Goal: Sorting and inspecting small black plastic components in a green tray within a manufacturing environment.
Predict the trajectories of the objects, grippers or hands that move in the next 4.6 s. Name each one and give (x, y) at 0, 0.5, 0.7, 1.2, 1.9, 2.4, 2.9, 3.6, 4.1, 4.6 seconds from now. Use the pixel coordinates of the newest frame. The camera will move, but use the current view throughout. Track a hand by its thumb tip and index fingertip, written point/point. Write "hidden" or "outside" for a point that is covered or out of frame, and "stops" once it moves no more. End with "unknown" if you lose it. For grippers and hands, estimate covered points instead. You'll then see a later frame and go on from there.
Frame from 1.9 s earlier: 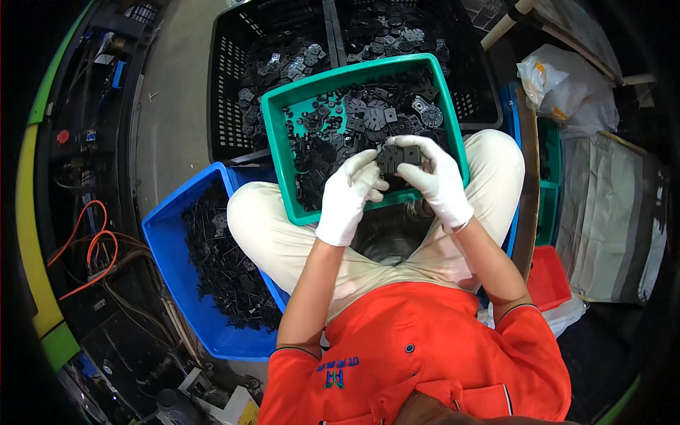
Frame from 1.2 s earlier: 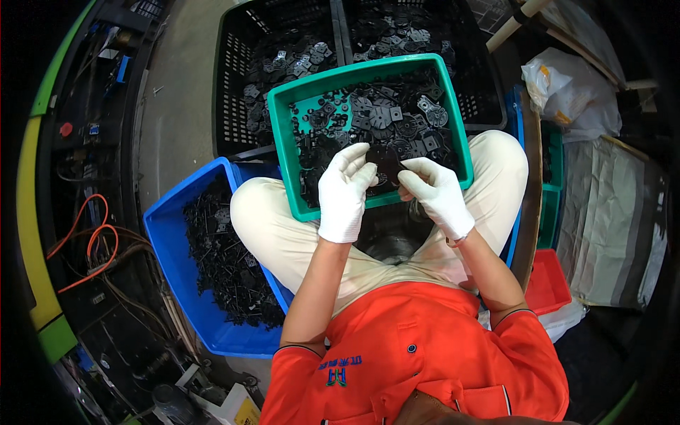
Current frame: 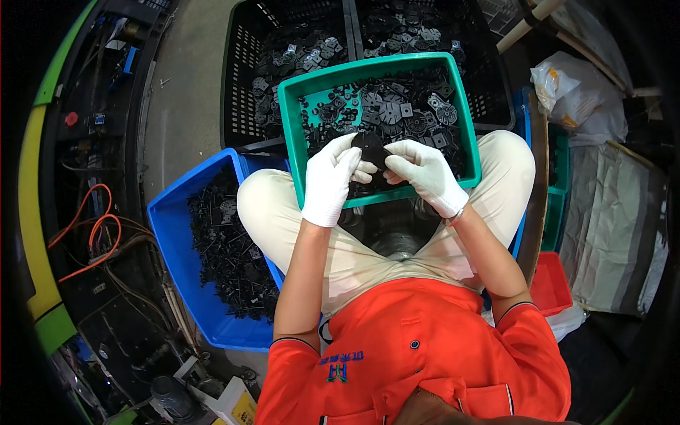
black plastic tabbed disc: hidden hidden hidden (378, 170) (377, 151) (469, 74) hidden hidden hidden hidden
black plastic tabbed disc: hidden hidden hidden hidden hidden hidden hidden (370, 149) (456, 86) hidden
left hand: (358, 149)/(361, 137) (375, 163)/(370, 149) (379, 162)/(366, 137) (364, 167)/(358, 151) (373, 158)/(368, 137) (354, 169)/(350, 152) (372, 169)/(372, 156) (368, 159)/(359, 133) (348, 156)/(346, 141) (350, 167)/(349, 158)
right hand: (389, 158)/(383, 154) (465, 103)/(453, 101) (413, 163)/(413, 150) (400, 168)/(402, 157) (392, 170)/(394, 161) (472, 99)/(460, 99) (408, 151)/(400, 149) (390, 158)/(386, 149) (464, 104)/(449, 105) (400, 158)/(391, 157)

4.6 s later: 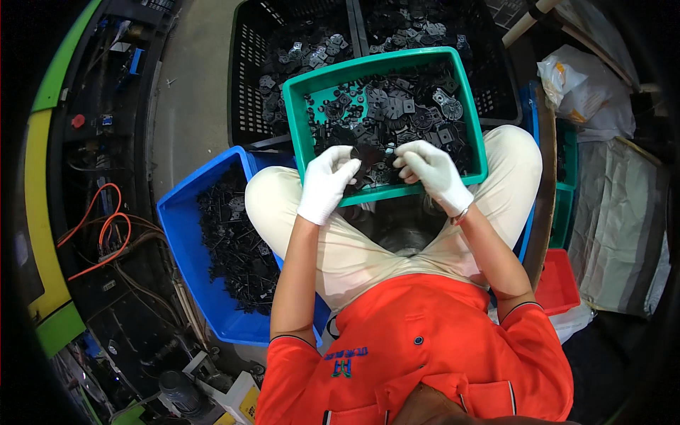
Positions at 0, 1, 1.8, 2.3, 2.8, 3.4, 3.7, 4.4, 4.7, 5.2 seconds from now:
black plastic tabbed disc: (368, 155) (373, 140) hidden hidden hidden hidden hidden hidden hidden hidden
black plastic tabbed disc: hidden hidden hidden (347, 159) (364, 151) hidden hidden hidden hidden hidden
black plastic tabbed disc: hidden hidden hidden hidden hidden (345, 137) (341, 135) (363, 137) (370, 138) (380, 132)
black plastic tabbed disc: hidden hidden hidden hidden hidden hidden hidden (361, 174) (358, 174) (362, 159)
left hand: (356, 163)/(355, 154) (372, 161)/(368, 141) (361, 187)/(357, 164) (339, 160)/(332, 143) (333, 155)/(322, 134) (342, 162)/(339, 140) (336, 147)/(329, 128) (357, 148)/(353, 131) (359, 147)/(355, 132) (351, 149)/(346, 127)
right hand: (406, 154)/(397, 152) (386, 157)/(380, 160) (412, 154)/(402, 152) (377, 167)/(371, 161) (378, 161)/(376, 150) (480, 74)/(464, 74) (372, 157)/(367, 146) (373, 152)/(371, 125) (379, 153)/(384, 133) (391, 144)/(388, 139)

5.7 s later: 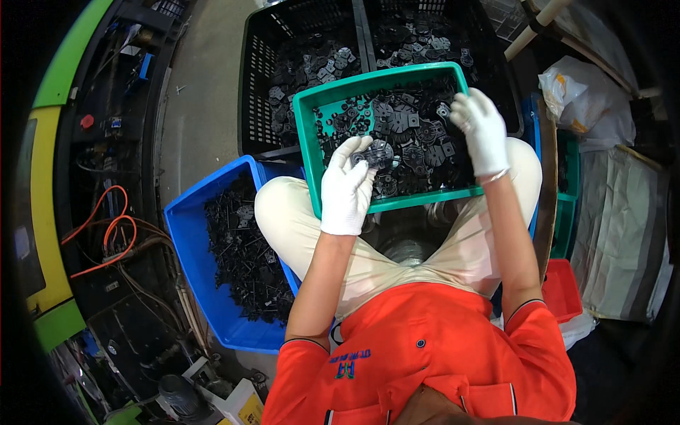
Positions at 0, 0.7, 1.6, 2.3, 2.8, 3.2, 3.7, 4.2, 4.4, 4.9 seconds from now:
black plastic tabbed disc: (373, 156) (385, 146) hidden hidden hidden hidden hidden hidden hidden hidden
black plastic tabbed disc: hidden hidden hidden (381, 148) (378, 142) (303, 72) hidden hidden hidden hidden
left hand: (367, 164)/(359, 136) (382, 165)/(381, 153) (368, 176)/(362, 152) (385, 163)/(378, 148) (380, 156)/(377, 155) (308, 83)/(304, 83) (394, 162)/(395, 152) (353, 118)/(358, 119) (352, 107)/(357, 106) (357, 117)/(353, 106)
right hand: (466, 101)/(459, 92) (405, 148)/(396, 139) (478, 92)/(467, 88) (389, 169)/(384, 166) (396, 164)/(386, 160) (443, 149)/(434, 143) (414, 109)/(413, 98) (423, 87)/(424, 85) (429, 82)/(431, 80) (424, 93)/(423, 93)

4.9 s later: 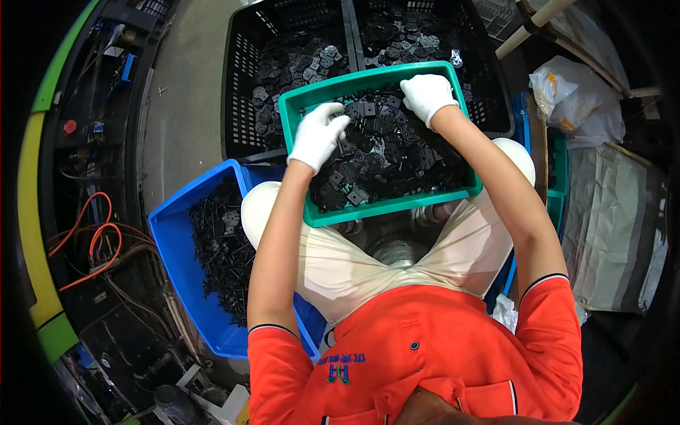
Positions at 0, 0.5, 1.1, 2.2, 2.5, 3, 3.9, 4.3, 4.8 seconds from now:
thin black plastic sprue: (345, 138) (305, 139) hidden hidden hidden hidden hidden hidden hidden
black plastic tabbed disc: hidden hidden hidden hidden hidden hidden (357, 171) (268, 105) hidden
left hand: (346, 119)/(341, 107) (299, 107)/(305, 109) (212, 273)/(201, 263) (328, 159)/(343, 139) (233, 273)/(233, 252) (240, 308)/(223, 303) (358, 184)/(351, 170) (270, 110)/(268, 104) (343, 150)/(332, 133)
right hand: (414, 93)/(413, 94) (414, 96)/(415, 93) (419, 79)/(430, 83) (340, 160)/(341, 163) (246, 282)/(235, 259) (365, 168)/(374, 160) (360, 190)/(365, 171) (422, 175)/(419, 163) (410, 173)/(405, 165)

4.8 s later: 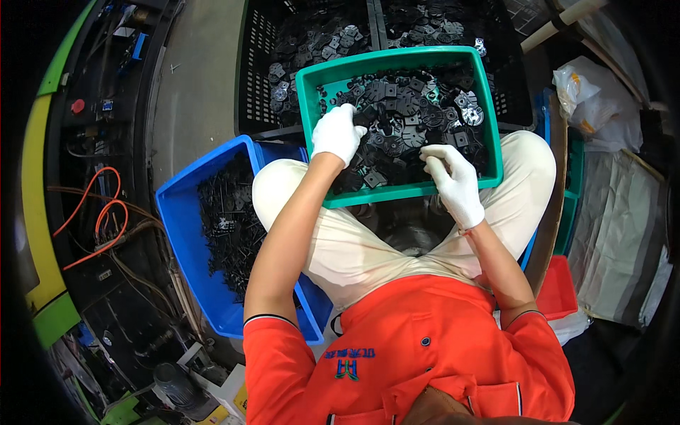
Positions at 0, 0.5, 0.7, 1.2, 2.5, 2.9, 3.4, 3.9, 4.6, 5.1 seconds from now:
black plastic tabbed disc: (364, 118) (381, 121) (391, 115) (385, 119) hidden hidden hidden hidden hidden hidden
black plastic tabbed disc: hidden hidden hidden hidden hidden (390, 137) (383, 135) (378, 138) (486, 59) hidden
left hand: (363, 129)/(351, 111) (367, 117)/(371, 106) (364, 119)/(367, 104) (379, 133)/(376, 115) (377, 149)/(381, 129) (384, 134)/(399, 122) (372, 141)/(379, 132) (371, 141)/(372, 129) (363, 137)/(366, 132) (409, 161)/(401, 149)
right hand: (432, 158)/(427, 150) (398, 132)/(393, 114) (409, 127)/(401, 119) (396, 138)/(386, 132) (425, 146)/(416, 138) (404, 142)/(396, 132) (393, 144)/(393, 143) (389, 155)/(389, 143) (488, 80)/(479, 81) (488, 128)/(477, 128)

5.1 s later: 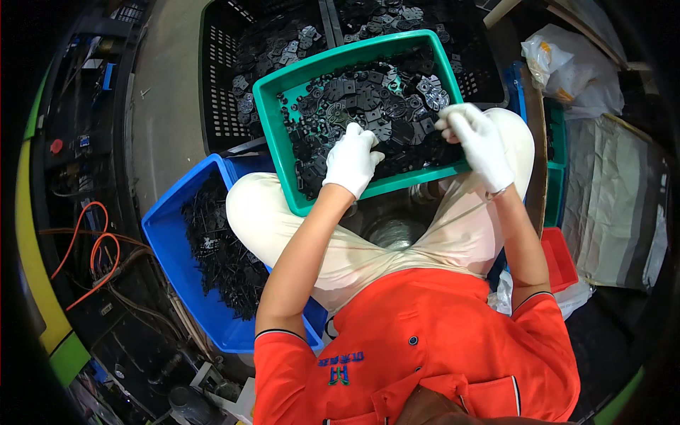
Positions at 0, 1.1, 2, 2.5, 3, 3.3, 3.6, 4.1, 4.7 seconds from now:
black plastic tabbed disc: hidden (355, 141) (456, 51) hidden hidden hidden hidden hidden hidden
black plastic tabbed disc: hidden hidden hidden hidden (374, 115) (373, 116) (456, 19) hidden hidden
black plastic tabbed disc: hidden hidden hidden hidden hidden hidden hidden (361, 88) (366, 104)
left hand: (379, 155)/(369, 145) (359, 163)/(366, 159) (346, 141)/(343, 131) (364, 143)/(366, 132) (378, 128)/(373, 111) (371, 128)/(367, 112) (351, 115)/(347, 99) (365, 105)/(358, 100) (356, 110)/(349, 93)
right hand: (454, 111)/(443, 112) (358, 155)/(357, 160) (454, 67)/(444, 72) (397, 135)/(399, 124) (391, 121)/(384, 111) (384, 137)/(384, 133) (455, 35)/(444, 40) (395, 106)/(389, 93) (384, 115)/(376, 108)

